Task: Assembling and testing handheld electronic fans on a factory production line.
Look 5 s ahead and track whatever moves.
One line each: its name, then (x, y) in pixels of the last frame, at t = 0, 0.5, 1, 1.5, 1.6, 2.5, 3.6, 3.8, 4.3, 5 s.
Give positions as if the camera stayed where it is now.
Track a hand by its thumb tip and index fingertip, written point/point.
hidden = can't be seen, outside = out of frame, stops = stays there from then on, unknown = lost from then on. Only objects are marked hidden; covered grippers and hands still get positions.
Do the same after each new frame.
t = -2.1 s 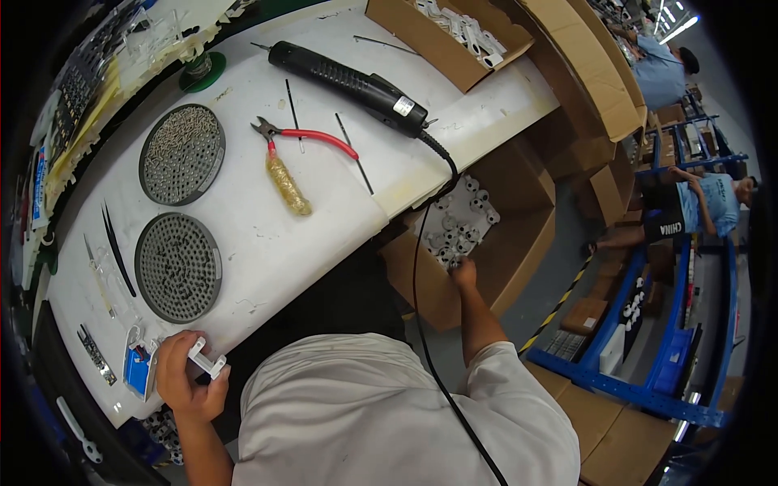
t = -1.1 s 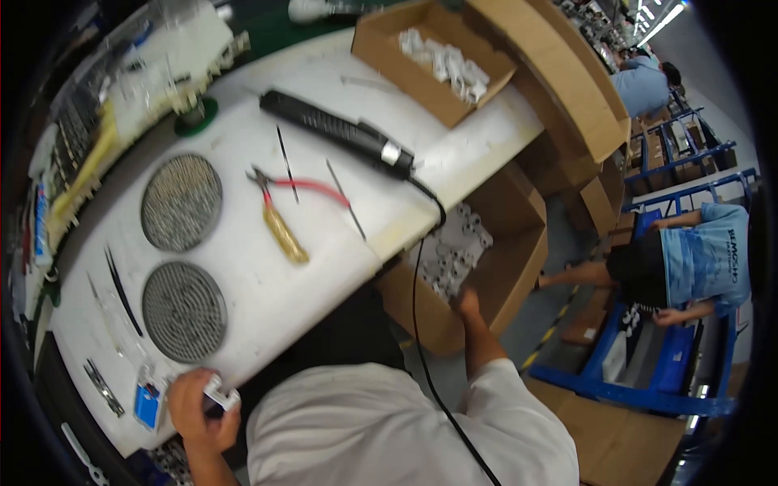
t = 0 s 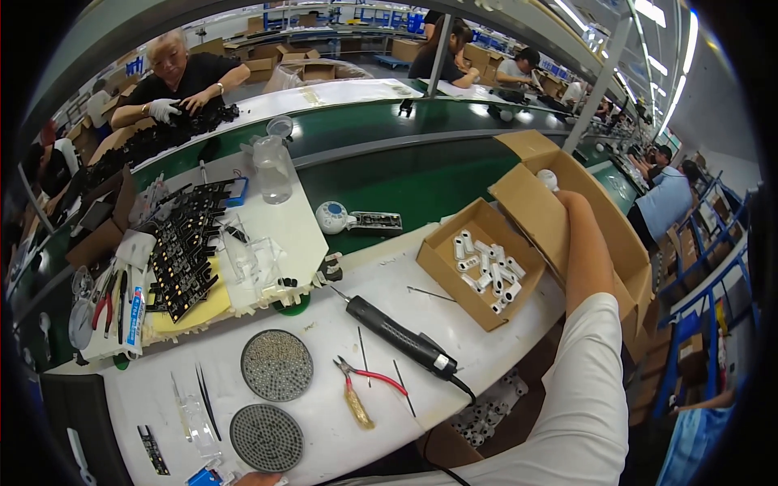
white ball fan head with blue cap: hidden (576, 183) (448, 457) outside outside outside outside outside outside outside
left hand: outside/(278, 477) outside/(282, 476) outside outside outside outside outside outside outside outside/(213, 475)
right hand: (544, 204)/(547, 203) (586, 159)/(578, 160) (479, 456)/(443, 414) (390, 470)/outside (383, 471)/outside outside/(345, 471) outside/(308, 481) outside/(305, 482) outside/(298, 474) (278, 485)/(284, 460)

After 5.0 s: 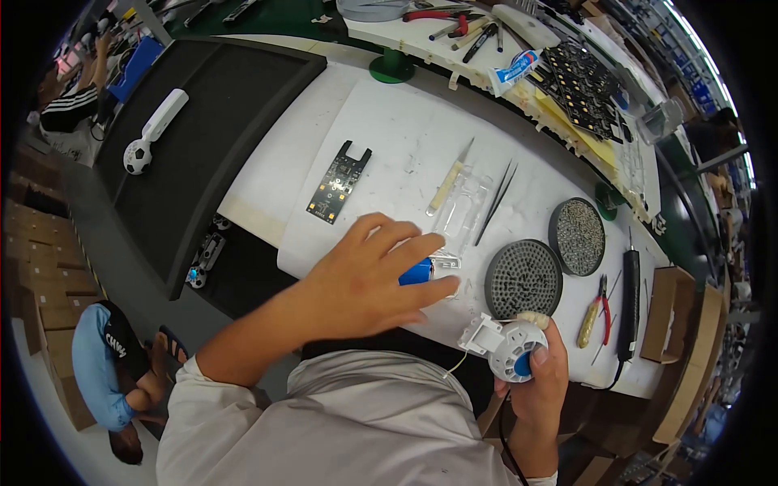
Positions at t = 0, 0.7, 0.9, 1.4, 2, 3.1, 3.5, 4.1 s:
white plastic hinge bracket: (479, 335) (452, 358) (493, 349) (458, 339) (491, 347) (452, 377) (455, 369) (458, 355)
white ball fan head with blue cap: (518, 351) (500, 357) (526, 359) (501, 355) (526, 347) (500, 378) (500, 374) (499, 359)
white handle shell with blue battery: (421, 270) (399, 324) (409, 337) (414, 343) hidden (415, 360) (424, 351) (426, 342)
left hand: (425, 308)/(450, 279) (395, 344)/(412, 339) (399, 349)/(410, 340) (405, 361)/(405, 350) (413, 366)/(411, 358) (409, 373)/(415, 370) (415, 365)/(425, 365) (414, 358)/(417, 356)
right hand: (545, 346)/(520, 318) (511, 346)/(486, 330) (564, 342)/(515, 317) (553, 342)/(503, 303) (568, 358)/(540, 314) (514, 368)/(488, 349) (508, 364)/(491, 346) (503, 353)/(496, 331)

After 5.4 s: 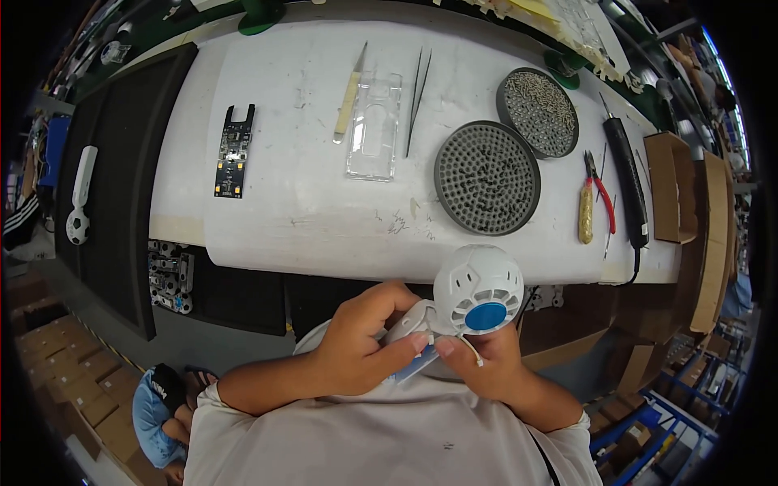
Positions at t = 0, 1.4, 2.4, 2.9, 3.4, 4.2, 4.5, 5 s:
white plastic hinge bracket: (419, 321) (444, 336) (450, 333) (445, 315) (405, 309) (595, 277) (659, 258) (505, 71)
white ball fan head with blue cap: (478, 289) (494, 302) (495, 296) (458, 252) (421, 243) (570, 228) (703, 192) (510, 15)
white handle shell with blue battery: (411, 352) (433, 363) (432, 366) (433, 353) (408, 339) (537, 310) (631, 315) (499, 127)
black electric screwdriver: (627, 181) (627, 181) (627, 181) (627, 181) (627, 181) (513, 200) (638, 206) (683, 98)
left hand: (423, 340)/(423, 318) (439, 360)/(445, 325) (440, 345)/(455, 319) (430, 329)/(447, 298) (419, 326)/(438, 286) (556, 312)/(567, 256) (670, 293)/(671, 227) (533, 95)/(517, 71)
right hand: (438, 338)/(430, 322) (480, 313)/(493, 258) (492, 314)/(494, 240) (443, 359)/(444, 288) (643, 213)/(663, 204) (563, 312)/(587, 289) (661, 277)/(635, 233) (703, 91)/(680, 60)

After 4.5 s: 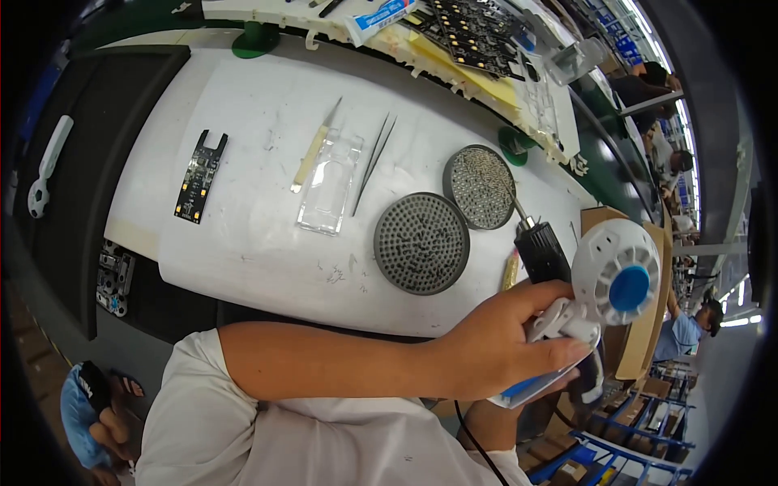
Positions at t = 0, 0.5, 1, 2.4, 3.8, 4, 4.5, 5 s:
white plastic hinge bracket: (566, 324) (454, 156) (455, 185) (448, 187) (467, 206) (467, 207) (471, 210) (473, 214)
white ball fan head with blue cap: (616, 272) (473, 103) (467, 133) (456, 136) (468, 157) (469, 158) (471, 162) (474, 165)
white handle shell with blue battery: (537, 369) (438, 205) (447, 218) (441, 226) (455, 240) stops
black electric screwdriver: (554, 279) (616, 190) (574, 183) (574, 184) (539, 196) (537, 195) (531, 190) (527, 189)
left hand: (573, 353)/(582, 299) (473, 182)/(466, 154) (464, 211)/(453, 179) (453, 218)/(447, 182) (468, 239)/(459, 203) (459, 242)/(459, 198) (464, 242)/(452, 201) (456, 250)/(454, 203)
right hand: (572, 337)/(552, 299) (639, 184)/(626, 153) (637, 217)/(617, 171) (626, 217)/(610, 167) (639, 339)/(662, 261) (639, 338)/(662, 260) (633, 337)/(657, 257) (628, 341)/(654, 259)

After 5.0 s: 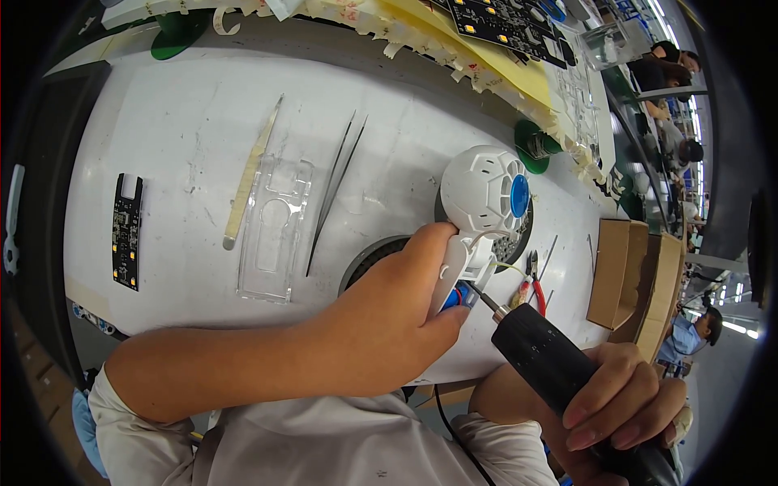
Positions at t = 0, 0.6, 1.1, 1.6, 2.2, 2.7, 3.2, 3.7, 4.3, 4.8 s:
white plastic hinge bracket: (478, 262) (477, 264) (474, 267) (483, 273) (439, 220) (447, 227) hidden hidden (489, 260) (487, 261)
white ball fan head with blue cap: (485, 191) (485, 193) (482, 197) (495, 198) (451, 134) (460, 148) (494, 166) (482, 140) (498, 190) (498, 193)
white handle shell with blue battery: (455, 298) (453, 299) (453, 301) (459, 307) (424, 273) (432, 277) (479, 247) (479, 234) (465, 298) (462, 302)
black electric screwdriver: (574, 385) (569, 386) (575, 385) (581, 387) (610, 323) (606, 299) (614, 338) (618, 374) (584, 397) (575, 397)
left hand: (449, 314)/(452, 242) (458, 314)/(449, 247) (458, 312)/(449, 246) (463, 325)/(456, 251) (431, 280)/(432, 202) (438, 281)/(438, 202) (463, 274)/(459, 212) (460, 267)/(453, 198) (462, 313)/(468, 239) (458, 315)/(470, 239)
right hand: outside/(680, 435) outside/(663, 445) (652, 462)/(645, 447) (584, 475)/(655, 413) (637, 443)/(675, 324) (636, 443)/(668, 279) unknown

